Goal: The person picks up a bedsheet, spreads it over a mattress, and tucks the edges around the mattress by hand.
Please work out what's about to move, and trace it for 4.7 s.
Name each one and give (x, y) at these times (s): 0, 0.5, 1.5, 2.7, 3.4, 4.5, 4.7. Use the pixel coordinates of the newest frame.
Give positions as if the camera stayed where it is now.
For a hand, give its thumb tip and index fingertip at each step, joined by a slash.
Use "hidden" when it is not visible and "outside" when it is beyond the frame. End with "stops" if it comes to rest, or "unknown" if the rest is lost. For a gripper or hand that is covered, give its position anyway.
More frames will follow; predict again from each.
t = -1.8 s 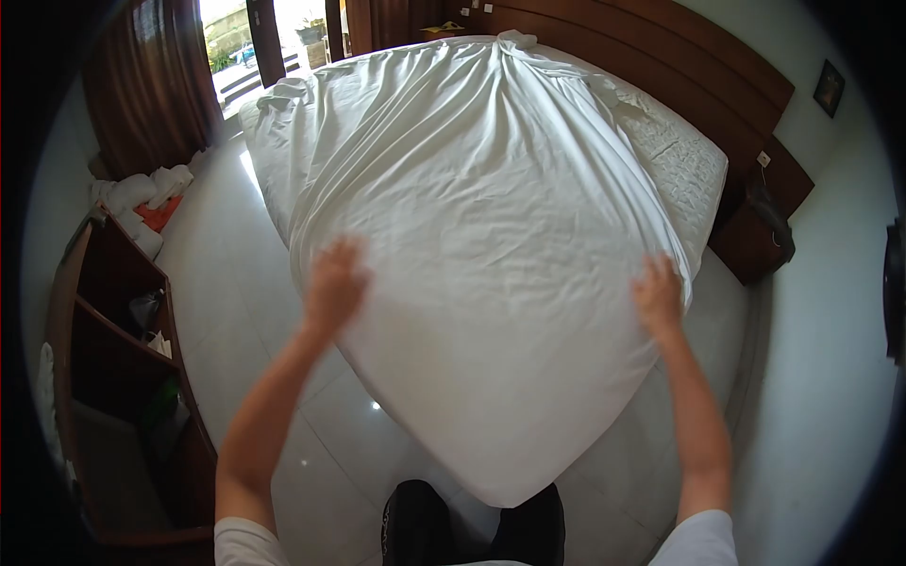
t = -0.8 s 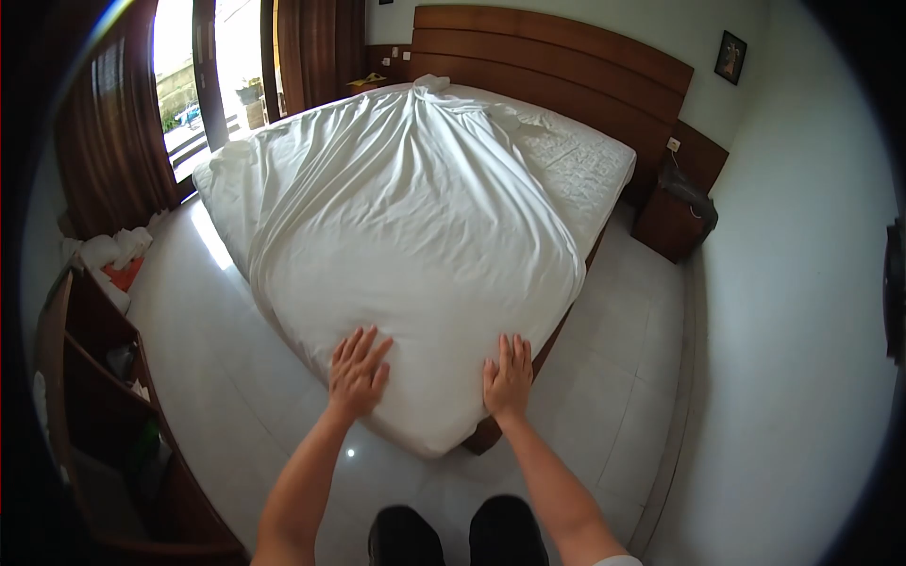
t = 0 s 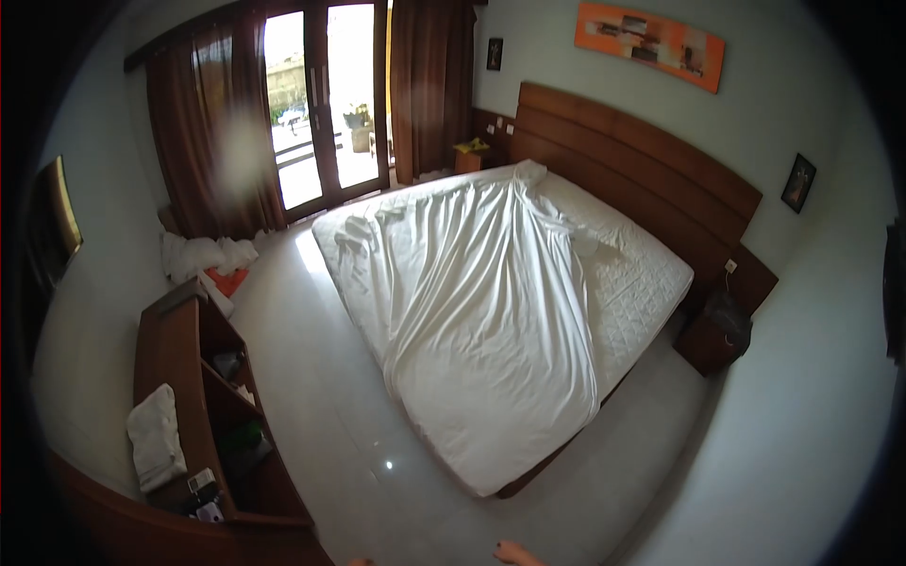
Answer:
white bedsheet: (488, 290) (488, 290) (488, 290) (405, 181) (395, 193) (369, 199) (370, 210)
left hand: outside/(372, 563) (296, 511)/(296, 514) (233, 332)/(235, 338) (365, 190)/(369, 195) (332, 196)/(333, 204) (326, 201)/(328, 207) (326, 213)/(327, 219)
right hand: (495, 551)/(498, 546) (418, 482)/(424, 479) (322, 268)/(325, 270) (362, 201)/(362, 203) (334, 211)/(339, 208) (310, 224)/(313, 225) (308, 237)/(312, 239)

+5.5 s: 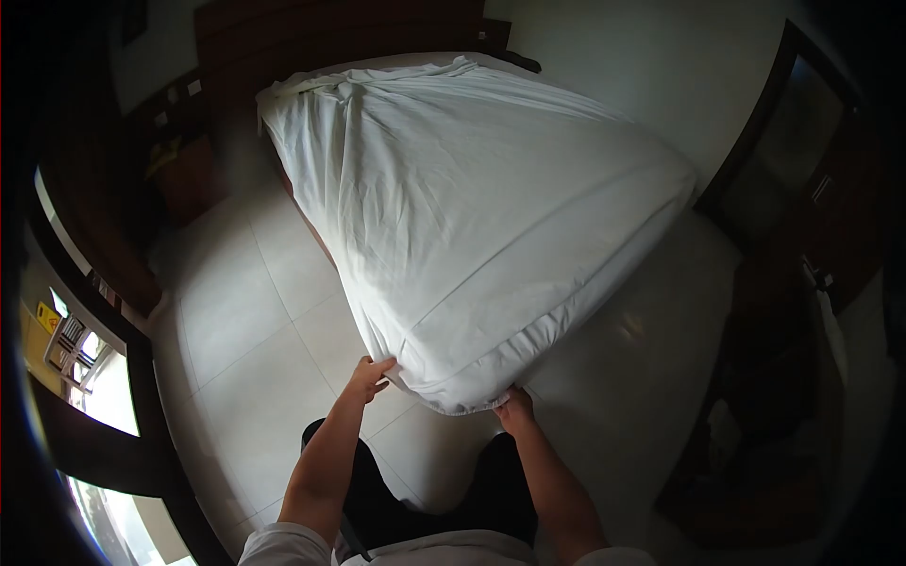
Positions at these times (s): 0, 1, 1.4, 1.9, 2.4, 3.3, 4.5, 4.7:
white bedsheet: (453, 177) (471, 170) (465, 169) (458, 178) (448, 186) (443, 174) (464, 174) (459, 175)
left hand: (392, 359)/(381, 359) (371, 251)/(352, 256) (363, 262)/(358, 279) (362, 284)/(361, 295) (383, 367)/(387, 370) (407, 399)/(419, 390) (343, 305)/(336, 310) (383, 274)/(371, 291)
right hand: (513, 378)/(509, 377) (539, 333)/(542, 317) (497, 270)/(495, 246) (539, 352)/(546, 339) (491, 395)/(484, 395) (494, 380)/(483, 370) (534, 360)/(527, 364) (530, 360)/(524, 363)

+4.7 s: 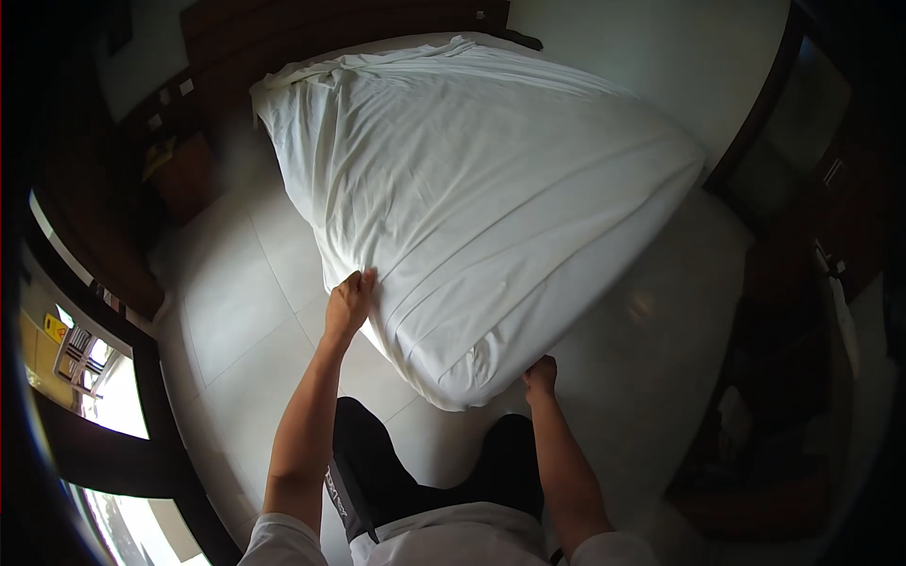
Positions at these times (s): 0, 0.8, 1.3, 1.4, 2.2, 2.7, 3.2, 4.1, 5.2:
white bedsheet: (456, 158) (461, 159) (461, 166) (465, 166) (453, 161) (459, 167) (460, 171) (482, 161) (448, 92)
left hand: (373, 271)/(363, 289) (360, 301)/(358, 306) (402, 367)/(410, 366) (403, 368)/(411, 365) (353, 344)/(360, 344) (372, 326)/(381, 323) (410, 379)/(417, 374) (398, 348)/(401, 349) (342, 198)/(331, 187)
right hand: (535, 352)/(528, 356) (534, 356)/(530, 357) (522, 364)/(519, 367) (523, 365)/(519, 370) (526, 345)/(512, 335) (507, 363)/(507, 359) (500, 383)/(494, 376) (558, 353)/(565, 344) (465, 346)/(466, 310)

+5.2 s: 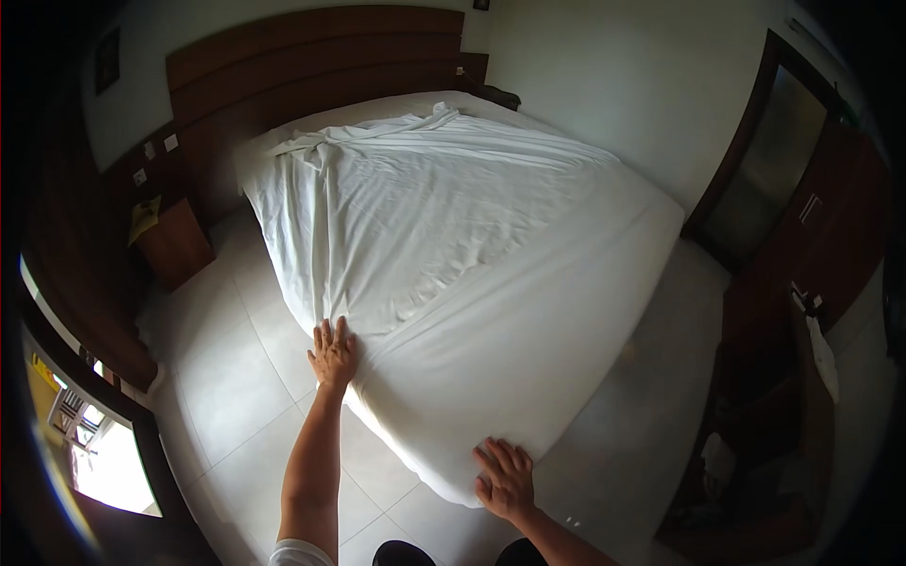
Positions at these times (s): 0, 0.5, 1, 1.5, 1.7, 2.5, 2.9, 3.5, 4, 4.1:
white bedsheet: (450, 233) (438, 213) (438, 213) (438, 213) (438, 213) (438, 213) (438, 213) (306, 75) (303, 82) (304, 88)
left hand: (351, 337)/(338, 322) outside outside (138, 311)/(145, 317) (132, 328)/(135, 334) (212, 150)/(213, 153) (254, 128)/(261, 122) (261, 94)/(263, 101) (256, 98)/(260, 104) (261, 103)/(265, 110)
right hand: (481, 479)/(480, 453) (490, 509)/(492, 488) (442, 522)/(448, 515) (301, 302)/(310, 308) (283, 260)/(289, 265) (254, 194)/(257, 198) (268, 138)/(272, 148) (287, 79)/(292, 82) (250, 105)/(256, 104) (259, 111)/(263, 113)

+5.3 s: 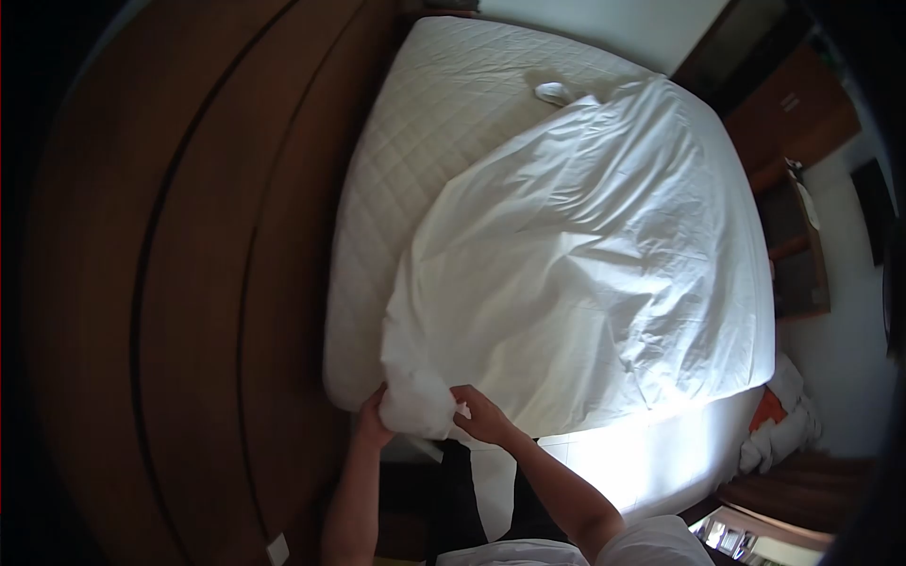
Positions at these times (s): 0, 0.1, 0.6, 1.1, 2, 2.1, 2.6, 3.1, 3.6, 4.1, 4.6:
white bedsheet: (595, 262) (585, 267) (606, 273) (645, 296) (544, 316) (530, 323) (510, 333) (558, 297) (511, 300) (557, 280) (741, 304)
left hand: (381, 383)/(402, 378) (380, 384)/(400, 379) (405, 398)/(418, 397) (405, 395)/(415, 389) (331, 404)/(344, 396) (315, 403)/(325, 391) (311, 424)/(320, 413) (312, 421)/(319, 417) (333, 406)/(337, 409) (357, 410)/(355, 410) (490, 453)/(490, 453)
right hand: (457, 409)/(454, 394) (439, 430)/(433, 408) (496, 387)/(472, 382) (501, 406)/(497, 393) (459, 440)/(456, 438) (456, 436)/(453, 434) (412, 463)/(404, 464) (402, 324)/(399, 319) (379, 353)/(366, 328) (448, 438)/(440, 423) (613, 453)/(620, 432)

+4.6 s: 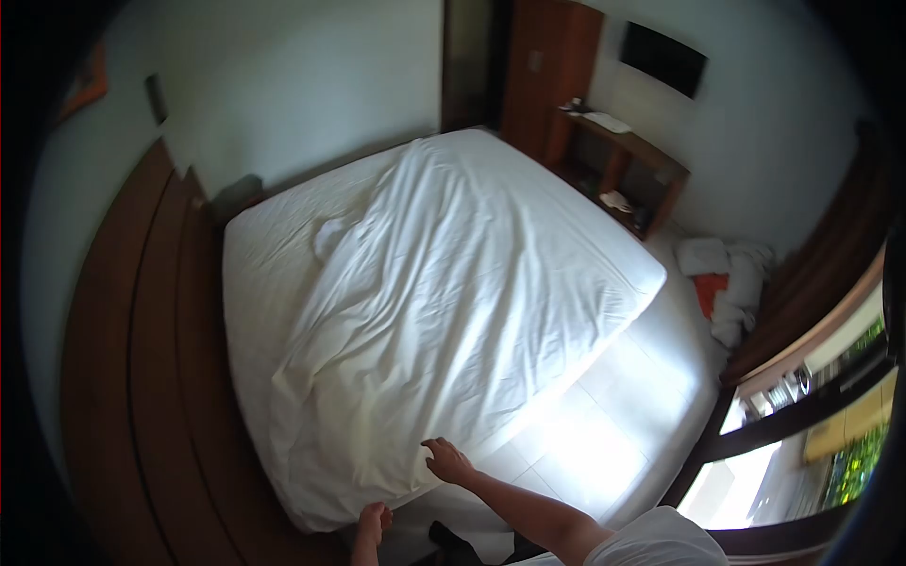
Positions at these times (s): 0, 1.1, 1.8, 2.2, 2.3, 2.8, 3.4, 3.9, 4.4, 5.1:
white bedsheet: (453, 297) (567, 245) (560, 255) (544, 269) (522, 277) (492, 291) (475, 296) (467, 299) (444, 303) (441, 302)
left hand: (379, 503)/(382, 504) (578, 357)/(581, 360) (566, 364)/(567, 369) (491, 374)/(483, 376) (479, 380)/(473, 383) (398, 396)/(383, 399) (382, 393)/(374, 399) (352, 388)/(343, 392) (328, 368)/(321, 375) (301, 370)/(297, 376)
right hand: (429, 458)/(425, 442) (686, 366)/(683, 366) (629, 349)/(623, 347) (574, 332)/(581, 317) (531, 348)/(536, 333) (510, 361)/(513, 343) (426, 393)/(420, 375) (481, 414)/(498, 420) (487, 350)/(491, 336) (488, 360)/(499, 347)

